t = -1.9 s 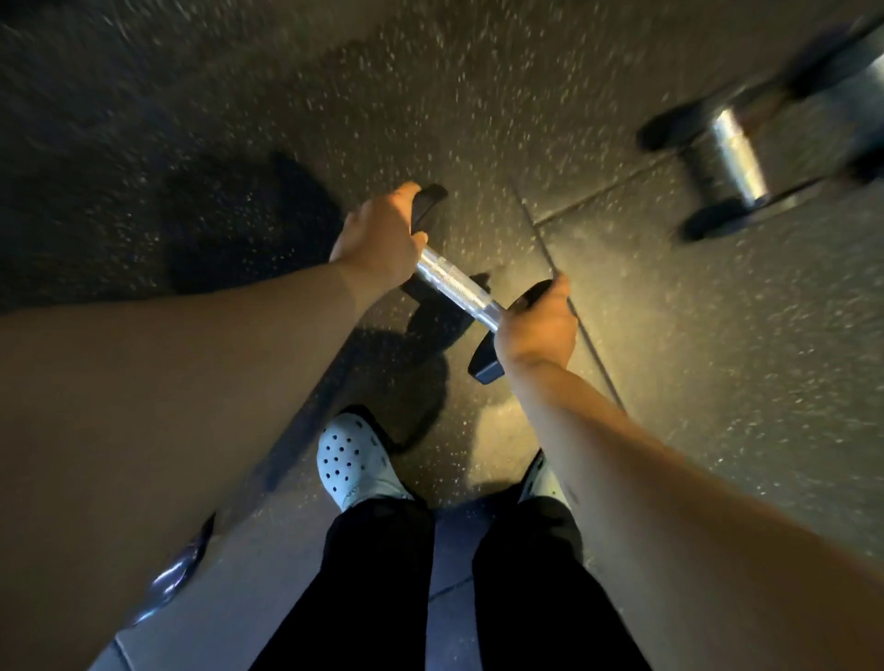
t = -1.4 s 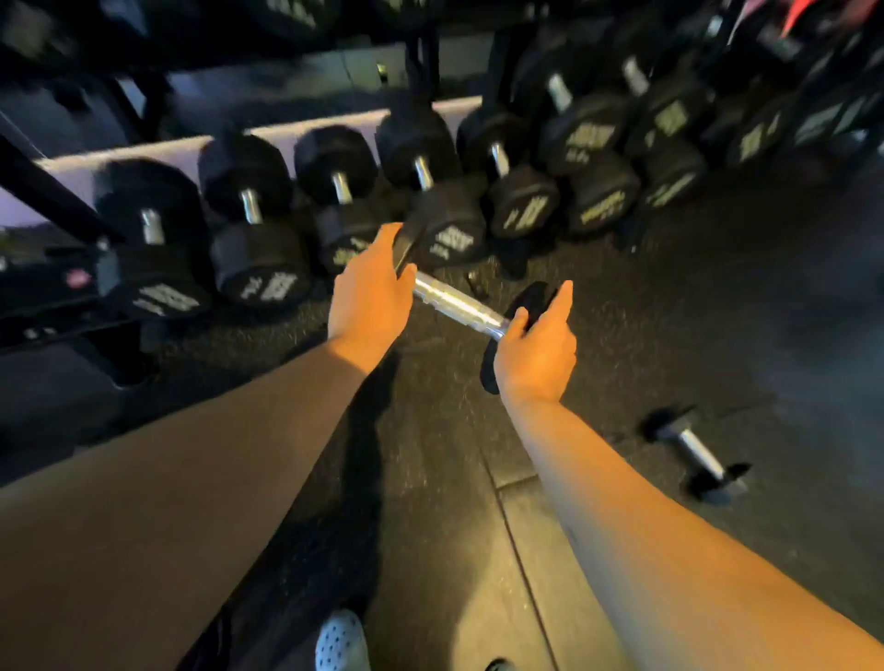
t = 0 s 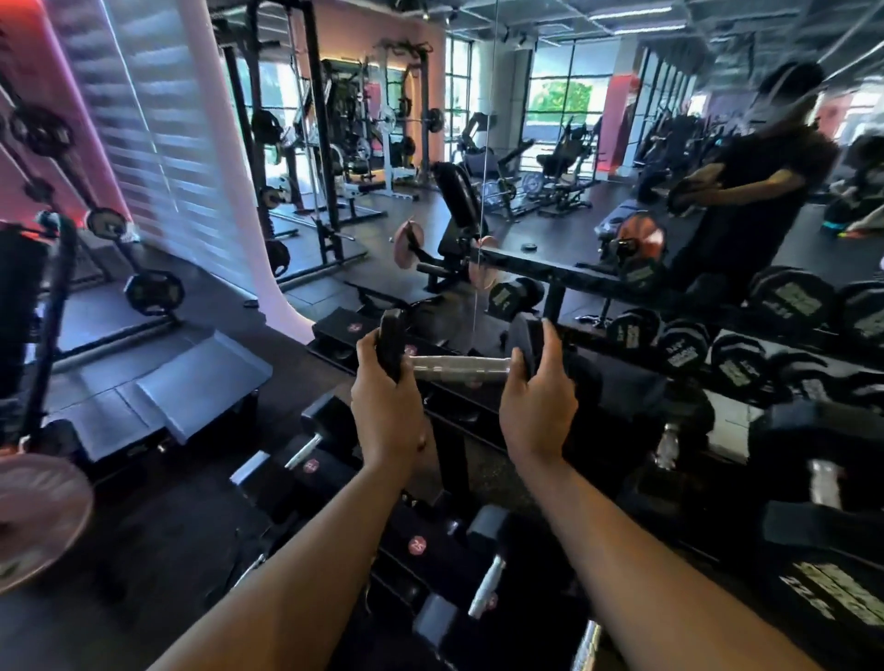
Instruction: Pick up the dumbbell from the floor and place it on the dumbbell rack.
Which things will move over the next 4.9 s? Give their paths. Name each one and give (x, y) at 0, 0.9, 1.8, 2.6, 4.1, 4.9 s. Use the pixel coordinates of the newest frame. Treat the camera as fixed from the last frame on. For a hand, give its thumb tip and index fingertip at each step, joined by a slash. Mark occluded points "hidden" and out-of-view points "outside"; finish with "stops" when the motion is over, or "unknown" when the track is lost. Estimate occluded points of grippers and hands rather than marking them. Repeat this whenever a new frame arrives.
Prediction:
small black dumbbell with chrome handle: (460, 368) (356, 293) (353, 309) (353, 311) hidden hidden
left hand: (399, 351)/(384, 330) (331, 298)/(318, 292) (336, 317)/(322, 314) (341, 312)/(320, 323) unknown
right hand: (516, 346)/(545, 316) (378, 274)/(383, 256) (365, 293)/(364, 279) (365, 291)/(370, 276) unknown

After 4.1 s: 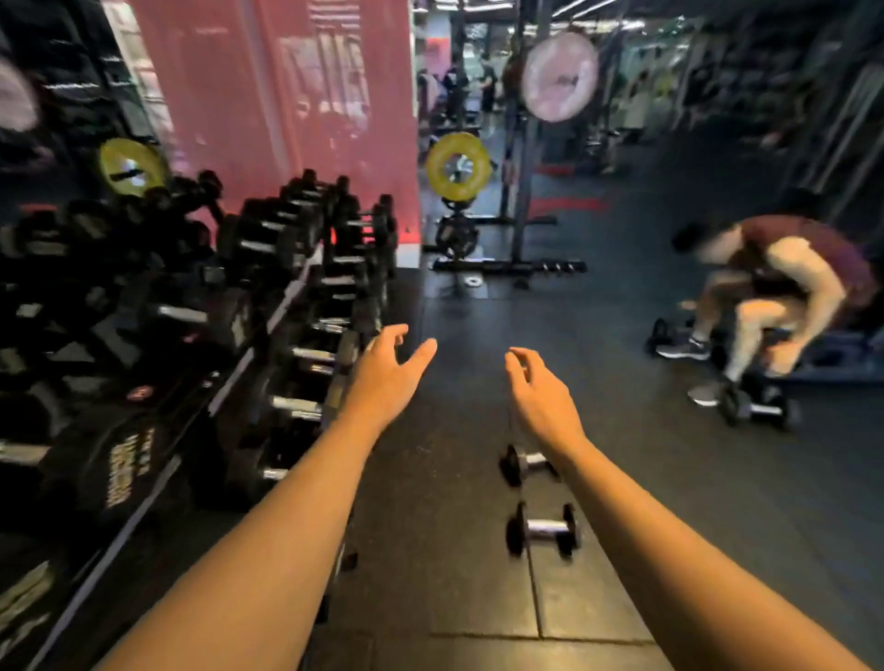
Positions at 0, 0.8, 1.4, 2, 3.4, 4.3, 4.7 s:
small black dumbbell with chrome handle: (547, 528) (547, 528) (547, 528) (544, 519) (561, 291) (149, 505) hidden
left hand: (432, 343)/(409, 331) (595, 393)/(555, 382) (553, 470)/(516, 458) (523, 516)/(514, 513) (529, 297)/(516, 298) (8, 630)/outside unknown
right hand: (509, 358)/(509, 353) (628, 399)/(633, 402) (577, 473)/(583, 474) (561, 518)/(562, 516) (578, 287)/(575, 288) (186, 450)/(181, 440) outside

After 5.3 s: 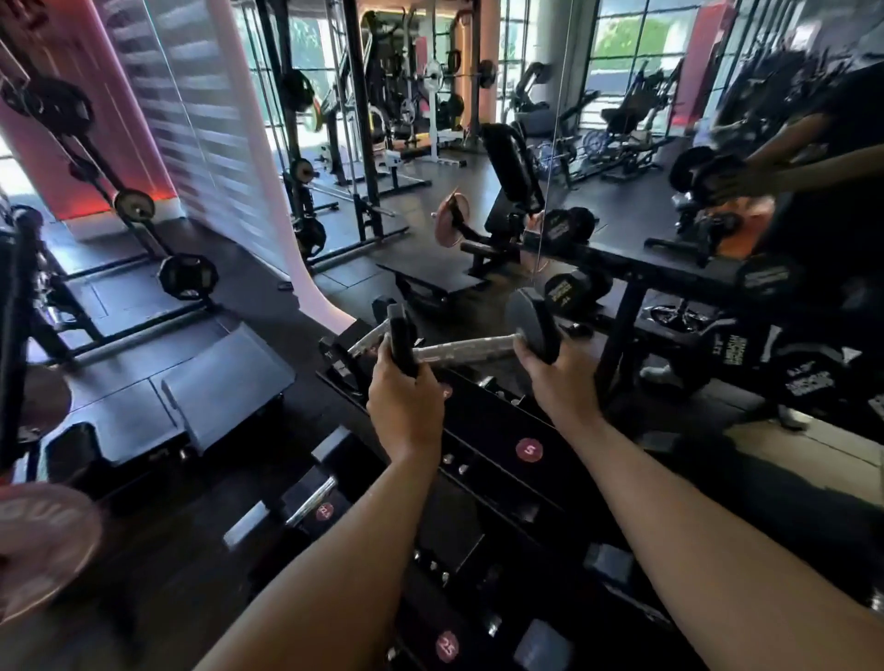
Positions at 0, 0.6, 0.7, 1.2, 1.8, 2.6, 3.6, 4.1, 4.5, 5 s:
small black dumbbell with chrome handle: (466, 351) (429, 367) (432, 373) (437, 379) (434, 371) hidden hidden hidden hidden hidden
left hand: (411, 355)/(400, 339) (404, 386)/(390, 378) (409, 392)/(392, 386) (424, 399)/(396, 394) (419, 375)/(376, 378) unknown
right hand: (511, 335)/(512, 332) (452, 344)/(454, 338) (453, 349)/(456, 339) (458, 360)/(457, 346) (456, 339)/(464, 324) unknown

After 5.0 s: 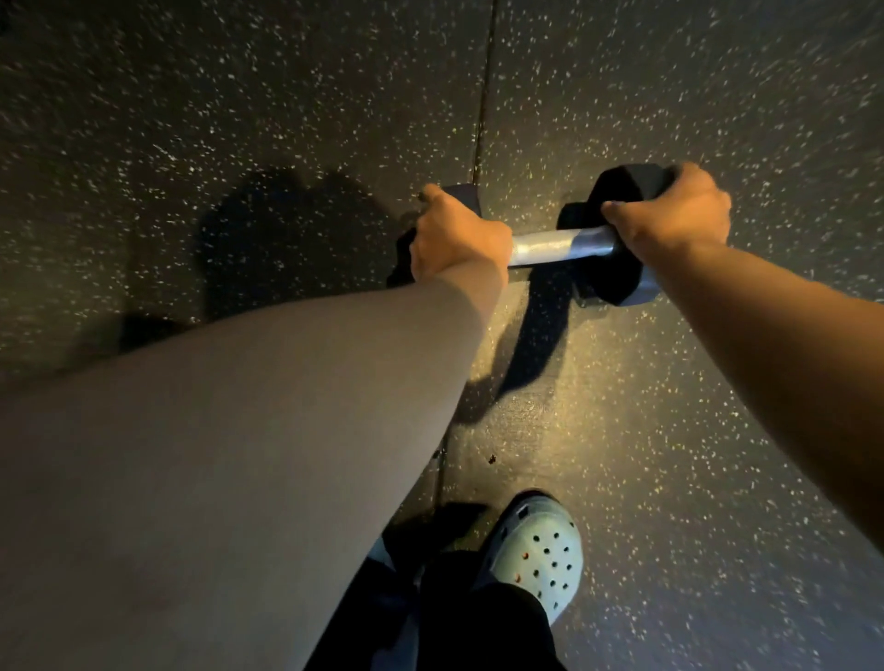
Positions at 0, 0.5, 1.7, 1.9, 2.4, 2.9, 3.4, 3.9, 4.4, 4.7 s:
thicker black dumbbell with chrome handle: (557, 245) (520, 291) hidden hidden hidden hidden hidden hidden hidden hidden
left hand: (478, 229)/(437, 203) (414, 261)/(360, 220) unknown
right hand: (603, 204)/(648, 187) (621, 257)/(672, 242) unknown

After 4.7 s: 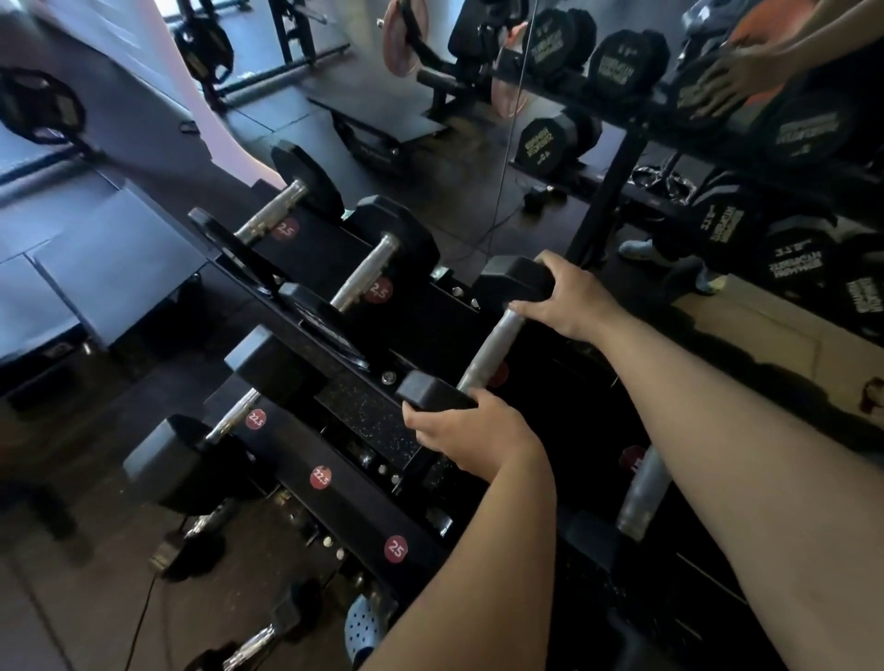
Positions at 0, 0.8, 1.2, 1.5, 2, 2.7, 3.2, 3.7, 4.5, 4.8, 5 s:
thicker black dumbbell with chrome handle: (492, 351) (465, 372) (465, 372) (465, 372) (465, 372) (465, 372) (465, 372) (465, 372) (492, 352) stops
left hand: (472, 381)/(409, 399) (350, 307)/(279, 341) (224, 202)/(166, 241) (201, 189)/(160, 212) (230, 223)/(199, 214) (261, 227)/(212, 268) (334, 287)/(292, 291) (330, 276)/(285, 292) (453, 367)/(411, 370) stops
right hand: (511, 306)/(530, 282) (463, 265)/(485, 213) (315, 151)/(341, 109) (269, 118)/(295, 104) (267, 145)/(286, 162) (319, 138)/(330, 159) (368, 221)/(385, 207) (374, 220)/(389, 217) (492, 275)/(510, 260) (495, 276)/(513, 267) (496, 278)/(513, 269)

